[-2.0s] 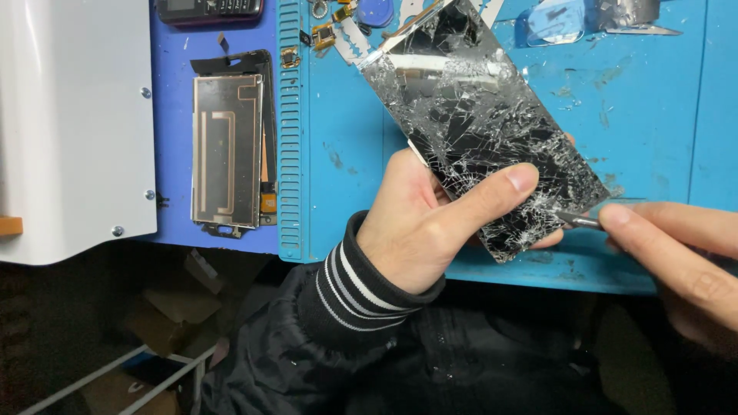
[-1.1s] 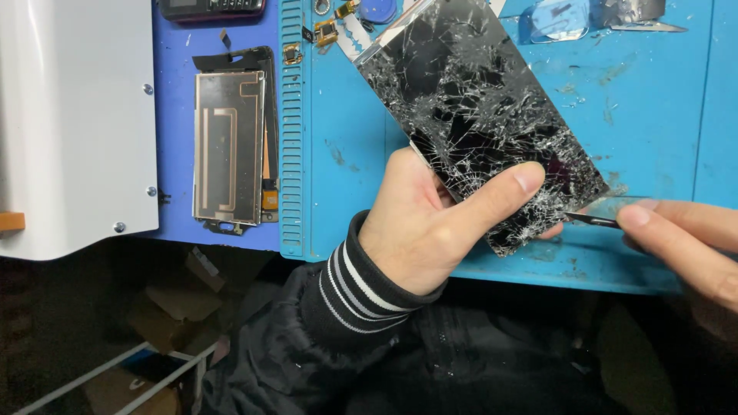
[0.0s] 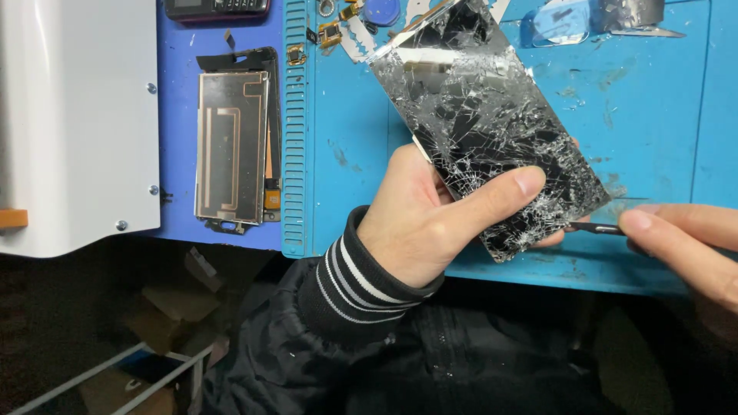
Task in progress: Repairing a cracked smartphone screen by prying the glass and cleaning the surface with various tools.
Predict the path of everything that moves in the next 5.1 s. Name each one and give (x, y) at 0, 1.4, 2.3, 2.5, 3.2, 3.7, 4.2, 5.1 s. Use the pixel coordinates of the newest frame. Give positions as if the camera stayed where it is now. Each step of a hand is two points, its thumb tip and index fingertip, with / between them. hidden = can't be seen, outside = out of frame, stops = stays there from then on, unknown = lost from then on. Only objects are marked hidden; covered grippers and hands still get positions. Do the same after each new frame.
cracked smartphone screen: (488, 127) (475, 124) (444, 127) (451, 125) (443, 122) (451, 130) (440, 125) (447, 120)
metal scalpel: (609, 229) (599, 215) (617, 204) (600, 202) (588, 200) (605, 208) (620, 204) (610, 207)
left hand: (531, 190)/(545, 171) (521, 171)/(534, 158) (505, 165)/(496, 91) (510, 165)/(503, 90) (508, 163)/(505, 94) (508, 167)/(509, 147) (496, 157)/(503, 160) (510, 165)/(500, 200)
right hand: (636, 283)/(632, 226) (636, 274)/(617, 217) (653, 273)/(637, 205) (642, 243)/(624, 203) (636, 237)/(606, 206) (635, 244)/(633, 200) (648, 249)/(651, 198) (645, 285)/(622, 214)

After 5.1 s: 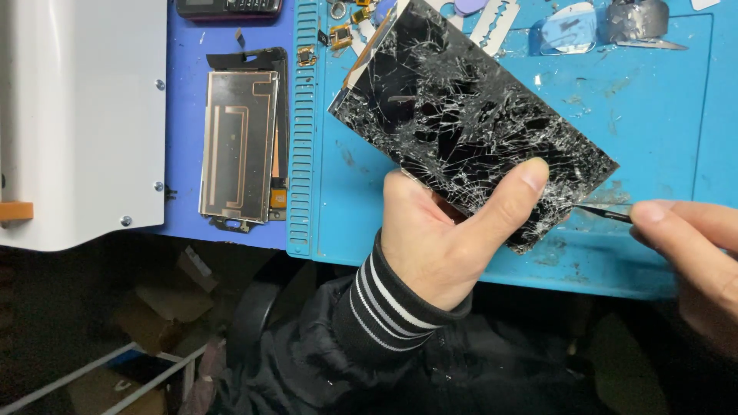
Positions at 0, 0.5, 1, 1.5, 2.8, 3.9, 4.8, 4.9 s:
cracked smartphone screen: (470, 127) (470, 133) (466, 138) (469, 137) (452, 149) (479, 141) (490, 135) (493, 136)
metal scalpel: (616, 216) (643, 202) (595, 213) (591, 207) (618, 167) (685, 189) (619, 216) (620, 216)
left hand: (535, 174)/(522, 209) (527, 177)/(525, 186) (529, 182)/(534, 129) (533, 182)/(543, 138) (536, 175)/(523, 101) (543, 176)/(543, 119) (548, 175)/(562, 139) (548, 177)/(566, 148)
right hand: (649, 293)/(629, 223) (675, 273)/(669, 206) (630, 295)/(610, 221) (627, 299)/(603, 218) (651, 218)/(643, 175) (695, 211)/(701, 170) (691, 293)/(662, 221) (682, 290)/(659, 225)

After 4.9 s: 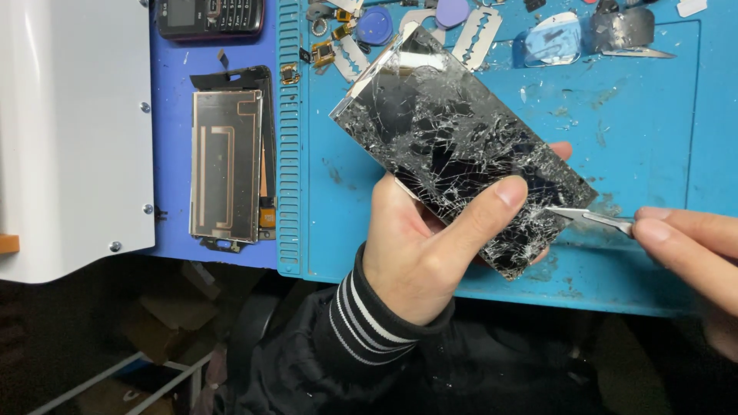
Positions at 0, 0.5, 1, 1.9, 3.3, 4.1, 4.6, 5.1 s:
cracked smartphone screen: (464, 153) (469, 156) (467, 157) (452, 152) (456, 151) (455, 148) (453, 146) (444, 151)
metal scalpel: (607, 220) (601, 225) (609, 224) (601, 216) (599, 209) (615, 191) (600, 209) (590, 212)
left hand: (517, 195)/(536, 164) (516, 202)/(537, 165) (518, 203)/(534, 160) (503, 188)/(518, 152) (512, 198)/(536, 157) (504, 202)/(521, 170) (505, 194)/(525, 157) (500, 199)/(513, 136)
right hand: (671, 293)/(644, 229) (680, 300)/(638, 233) (668, 311)/(640, 231) (665, 306)/(632, 228) (660, 295)/(633, 219) (654, 261)/(652, 198) (642, 271)/(626, 206) (644, 277)/(620, 212)

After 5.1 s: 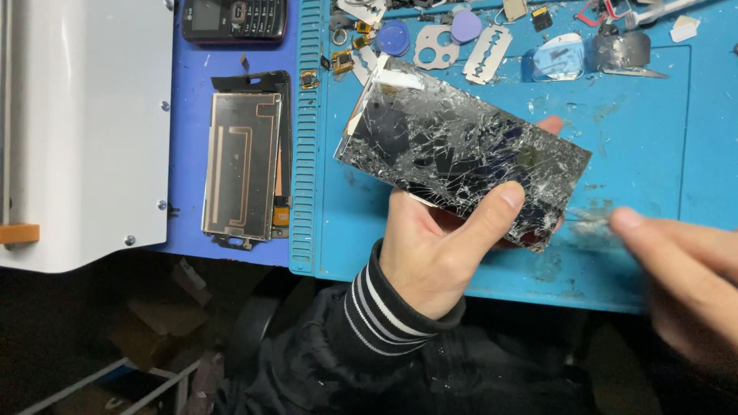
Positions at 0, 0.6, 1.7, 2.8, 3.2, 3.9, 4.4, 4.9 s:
cracked smartphone screen: (464, 152) (496, 139) (514, 149) (519, 125) (478, 153) (469, 150) (503, 157) (489, 163)
metal scalpel: (595, 219) (622, 222) (615, 233) (629, 223) (610, 203) (671, 199) outside outside
left hand: (516, 199)/(530, 141) (525, 213)/(522, 174) (522, 205)/(529, 183) (529, 193)/(527, 148) (512, 192)/(507, 154) (528, 198)/(502, 87) (576, 210)/(500, 70) (563, 230)/(511, 97)
right hand: (645, 283)/(625, 220) (670, 245)/(652, 227) (676, 288)/(649, 236) (677, 280)/(660, 226) (666, 255)/(629, 207) (708, 257)/(696, 203) outside outside

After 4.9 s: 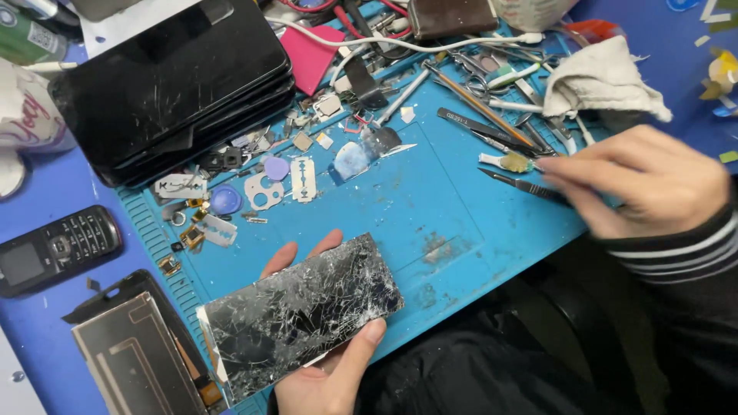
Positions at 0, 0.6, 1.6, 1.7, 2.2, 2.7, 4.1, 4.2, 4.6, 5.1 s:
cracked smartphone screen: (300, 314) (292, 336) (302, 349) (306, 354) (309, 376) (291, 356) (293, 364) (292, 363) (296, 373) (293, 366)
small white toothbrush head: (509, 161) (559, 143) (380, 279) (403, 208) (391, 278) (366, 238) (344, 214) (340, 334) (478, 226) (492, 246)
left hand: (378, 331)/(291, 250) (366, 355)/(293, 284) (360, 348)/(329, 306) (371, 372)/(308, 301) (366, 399)/(302, 328) (349, 375)/(282, 311) (348, 397)/(287, 316) (351, 394)/(288, 313) (358, 407)/(287, 318) (363, 388)/(283, 303)
right hand: (561, 170)/(550, 149) (570, 151)/(553, 138) (417, 254)/(406, 239) (443, 184)/(440, 168) (440, 247)/(429, 234) (420, 202)/(409, 189) (422, 187)/(408, 176) (418, 248)/(402, 244) (508, 204)/(495, 205) (545, 197)/(551, 169)

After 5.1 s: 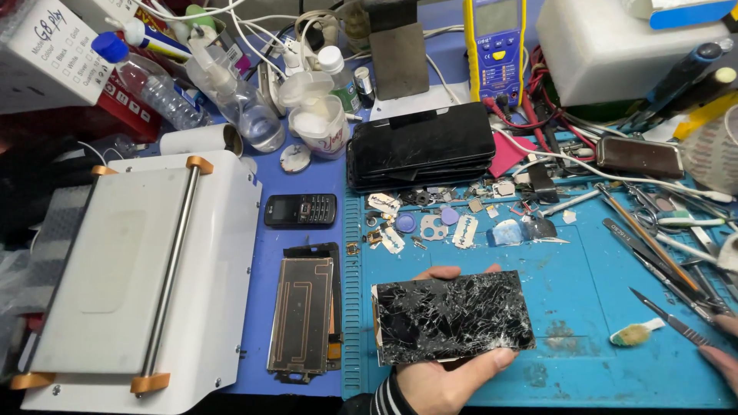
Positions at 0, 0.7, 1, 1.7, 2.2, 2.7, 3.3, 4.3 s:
metal scalpel: (680, 326) (652, 317) (636, 312) (630, 339) (638, 341) (644, 342) (594, 344) (580, 327)
left hand: (503, 358)/(459, 273) (513, 345)/(461, 269) (505, 345)/(454, 284) (507, 349)/(465, 278) (516, 355)/(471, 282) (514, 350)/(469, 279) stops
right hand: (700, 341)/(714, 312) (692, 344)/(684, 321) (656, 344)/(648, 319) (667, 352)/(645, 325) unknown

